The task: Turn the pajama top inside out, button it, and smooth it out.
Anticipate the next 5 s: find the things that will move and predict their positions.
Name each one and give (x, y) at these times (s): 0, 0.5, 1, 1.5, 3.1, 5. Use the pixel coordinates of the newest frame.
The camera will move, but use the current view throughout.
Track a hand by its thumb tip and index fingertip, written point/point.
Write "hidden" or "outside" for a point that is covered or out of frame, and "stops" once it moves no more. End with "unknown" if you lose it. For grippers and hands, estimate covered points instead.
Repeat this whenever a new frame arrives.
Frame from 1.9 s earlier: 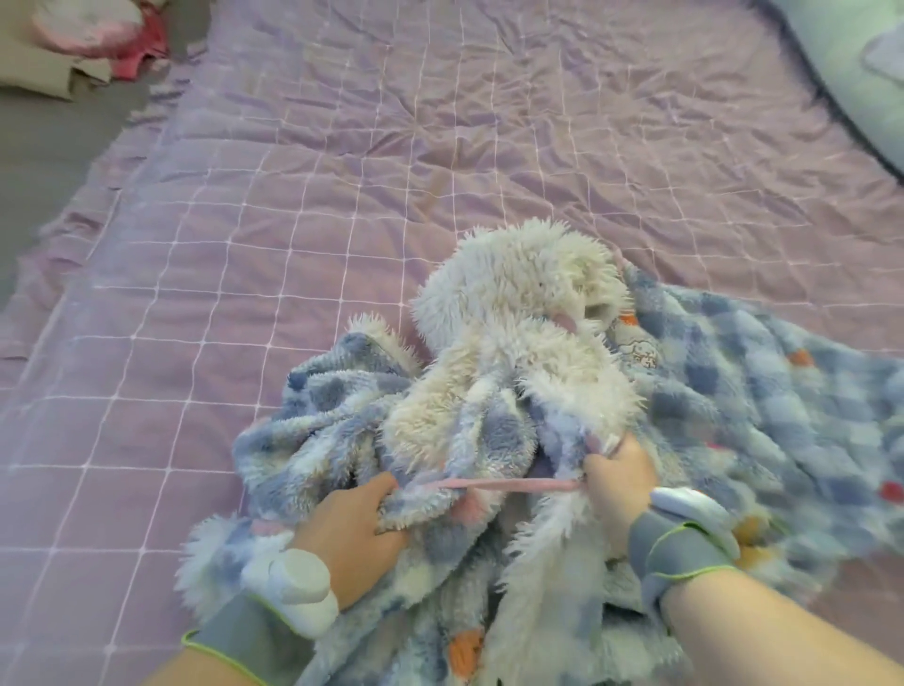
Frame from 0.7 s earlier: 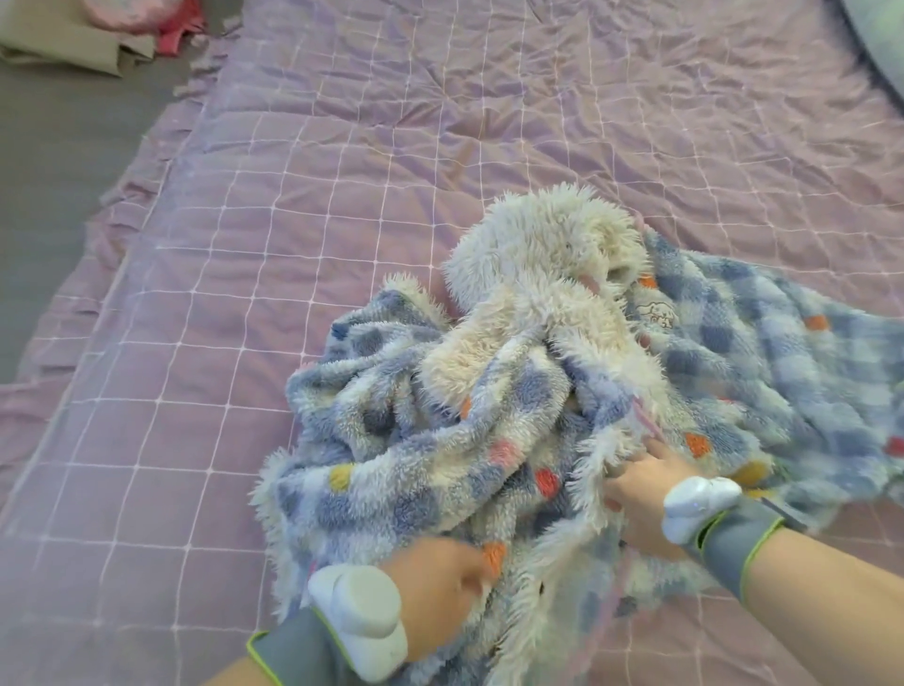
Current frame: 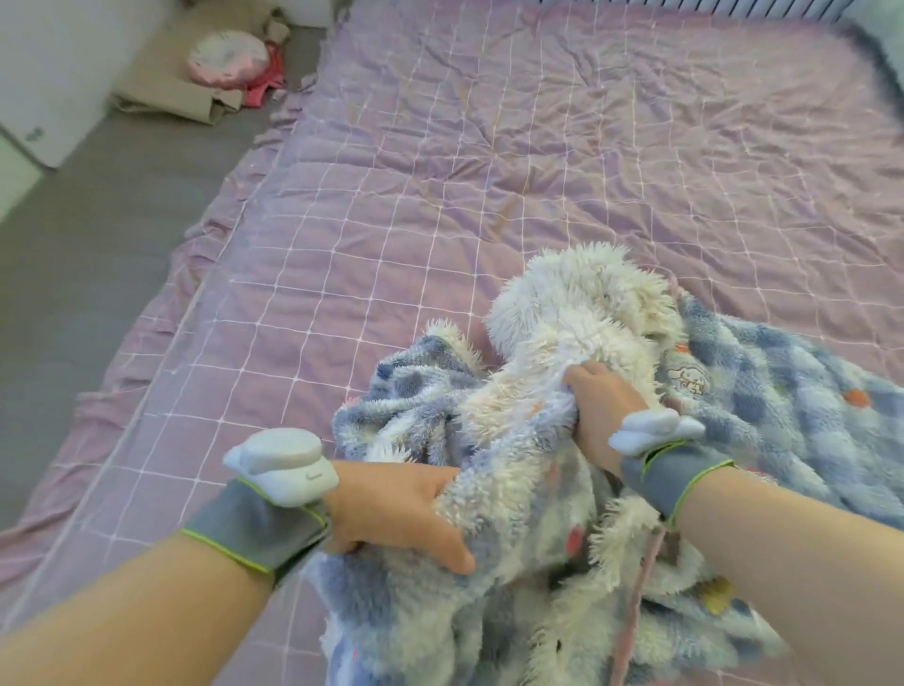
blue checkered fleece pajama top: (593, 495) (474, 372) (492, 433) (499, 457) (586, 534) hidden
left hand: (472, 577)/(489, 529) (238, 218)/(250, 198) (293, 487)/(306, 483) (396, 527)/(383, 487) outside/(560, 633) unknown
right hand: (578, 410)/(562, 394) (460, 213)/(452, 162) (402, 502)/(427, 457) (538, 549)/(511, 474) outside unknown

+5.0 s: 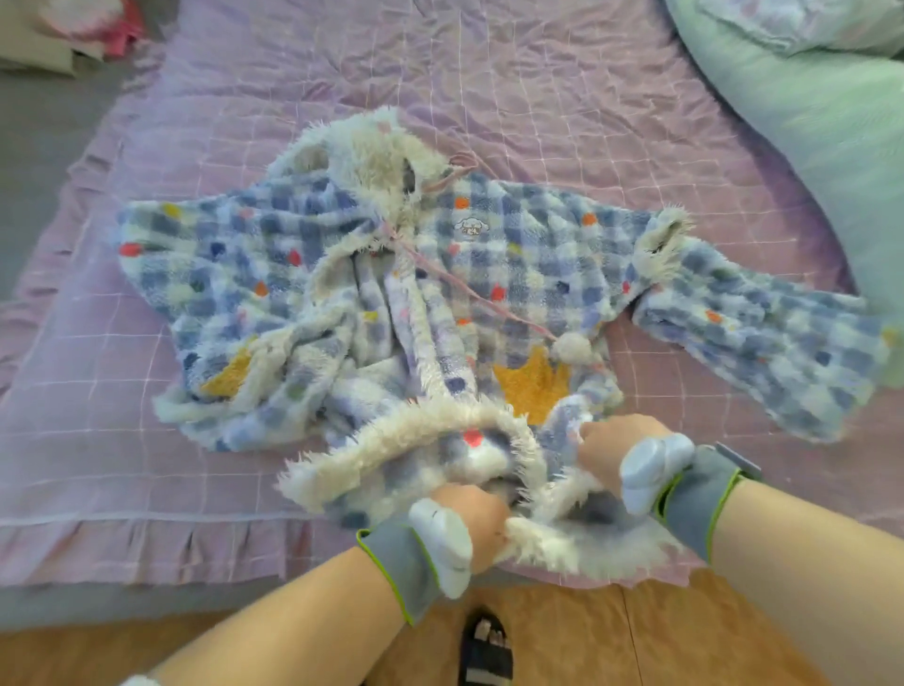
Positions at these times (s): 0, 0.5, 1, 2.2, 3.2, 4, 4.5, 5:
blue checkered fleece pajama top: hidden (434, 343) (425, 345) (312, 289) (393, 309) (290, 357) (259, 371) (275, 382)

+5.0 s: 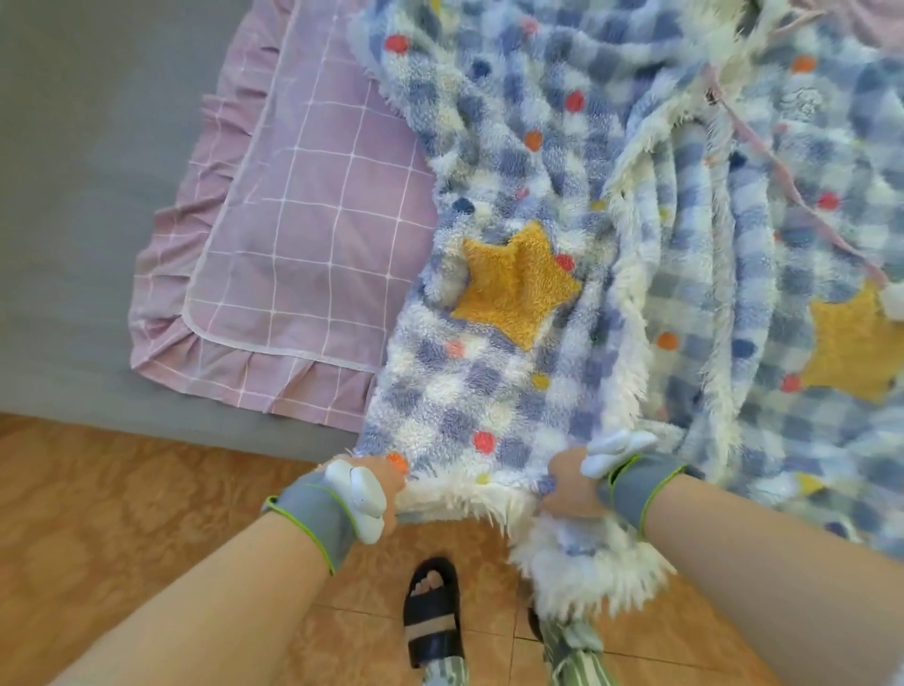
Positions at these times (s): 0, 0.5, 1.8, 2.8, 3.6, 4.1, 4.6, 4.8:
blue checkered fleece pajama top: (685, 248) (703, 237) (688, 216) (729, 165) (726, 161) (694, 218) (703, 197) (701, 206)
left hand: (402, 513)/(395, 498) (567, 404)/(577, 402) (666, 169)/(656, 147) (687, 113)/(692, 108) unknown
right hand: (552, 500)/(567, 486) (644, 396)/(642, 387) (753, 181)/(747, 183) (772, 2)/(744, 5) outside (706, 83)/(732, 73) (737, 83)/(737, 47) (695, 110)/(704, 86)

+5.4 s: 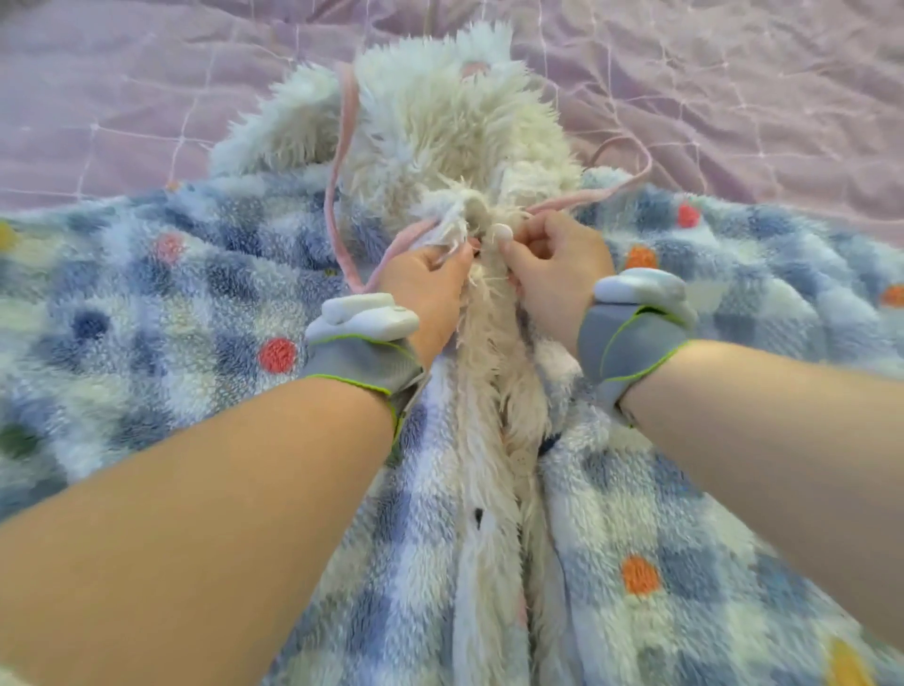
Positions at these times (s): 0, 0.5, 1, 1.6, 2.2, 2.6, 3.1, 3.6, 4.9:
blue checkered fleece pajama top: (501, 537) (512, 519) (498, 525) (497, 525) (505, 519) (501, 506) (499, 509) (483, 529) (520, 545)
left hand: (466, 233)/(471, 247) (481, 197)/(507, 205) (477, 227)/(457, 223) (489, 243)/(484, 237) (474, 344)/(487, 327) (499, 461)/(448, 418) (477, 450)/(462, 468) (451, 450)/(450, 443) (520, 537)/(514, 529)
right hand: (492, 224)/(504, 247) (484, 188)/(504, 201) (453, 210)/(472, 232) (487, 231)/(489, 245) (527, 387)/(508, 382) (515, 468)/(521, 476) (505, 490)/(504, 493) (501, 504)/(500, 512) (518, 530)/(533, 548)

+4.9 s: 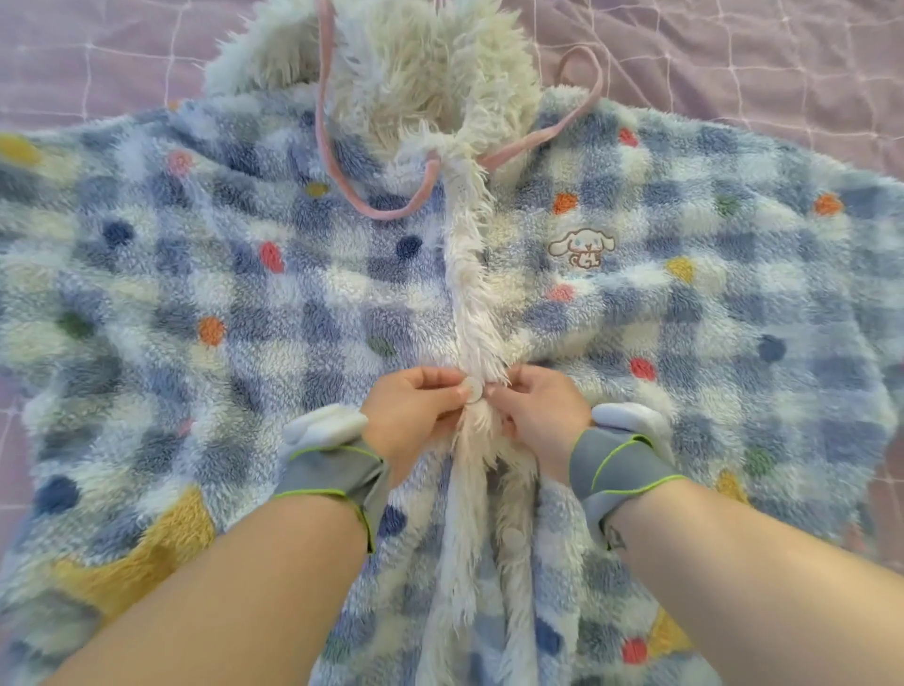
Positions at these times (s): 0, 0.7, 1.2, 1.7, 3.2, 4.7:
blue checkered fleece pajama top: (476, 393) (474, 383) (475, 405) (469, 424) (468, 456) (504, 545)
left hand: (476, 386)/(470, 378) (473, 560)/(451, 536) (452, 610)/(447, 650) (454, 645)/(466, 651) (433, 633)/(435, 648) outside
right hand: (477, 387)/(485, 395) (512, 528)/(505, 520) (463, 622)/(457, 627) (457, 640)/(453, 626) (461, 659)/(475, 664) outside

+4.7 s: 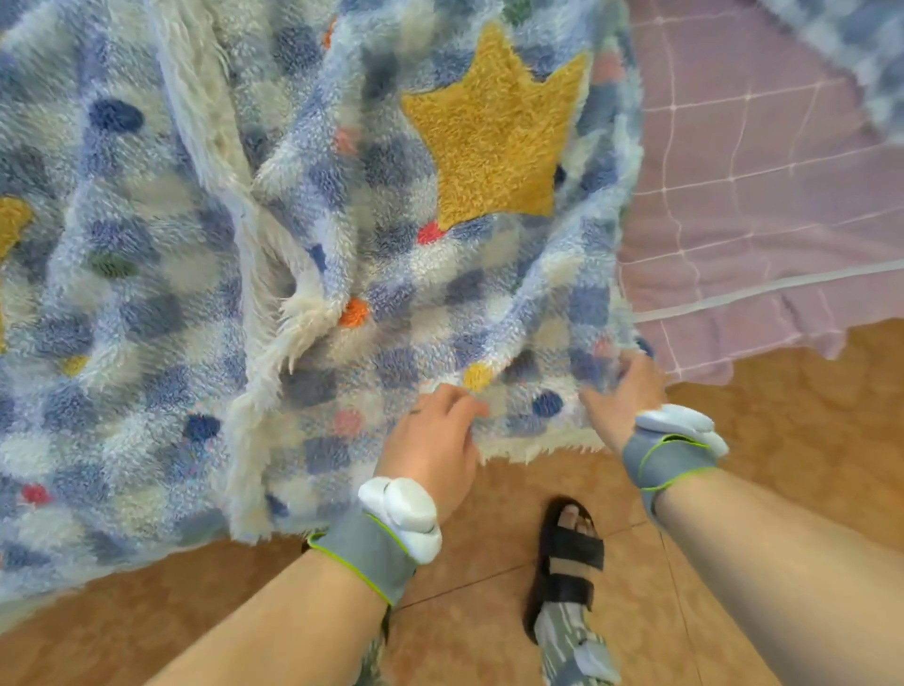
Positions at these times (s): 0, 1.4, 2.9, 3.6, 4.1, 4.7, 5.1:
blue checkered fleece pajama top: (240, 113) (538, 179) (237, 214) (237, 243) (187, 190) (191, 219) (114, 114)
left hand: (468, 431)/(486, 405) (677, 324)/(717, 303) (347, 444)/(346, 386) (429, 519)/(421, 465) (297, 508)/(295, 489) (202, 487)/(238, 450) (253, 561)/(268, 526)
right hand: (574, 388)/(609, 371) (732, 390)/(729, 372) (453, 357)/(441, 382) (396, 437)/(374, 428) (337, 453)/(325, 437) (218, 364)/(228, 385) (303, 398)/(300, 391)

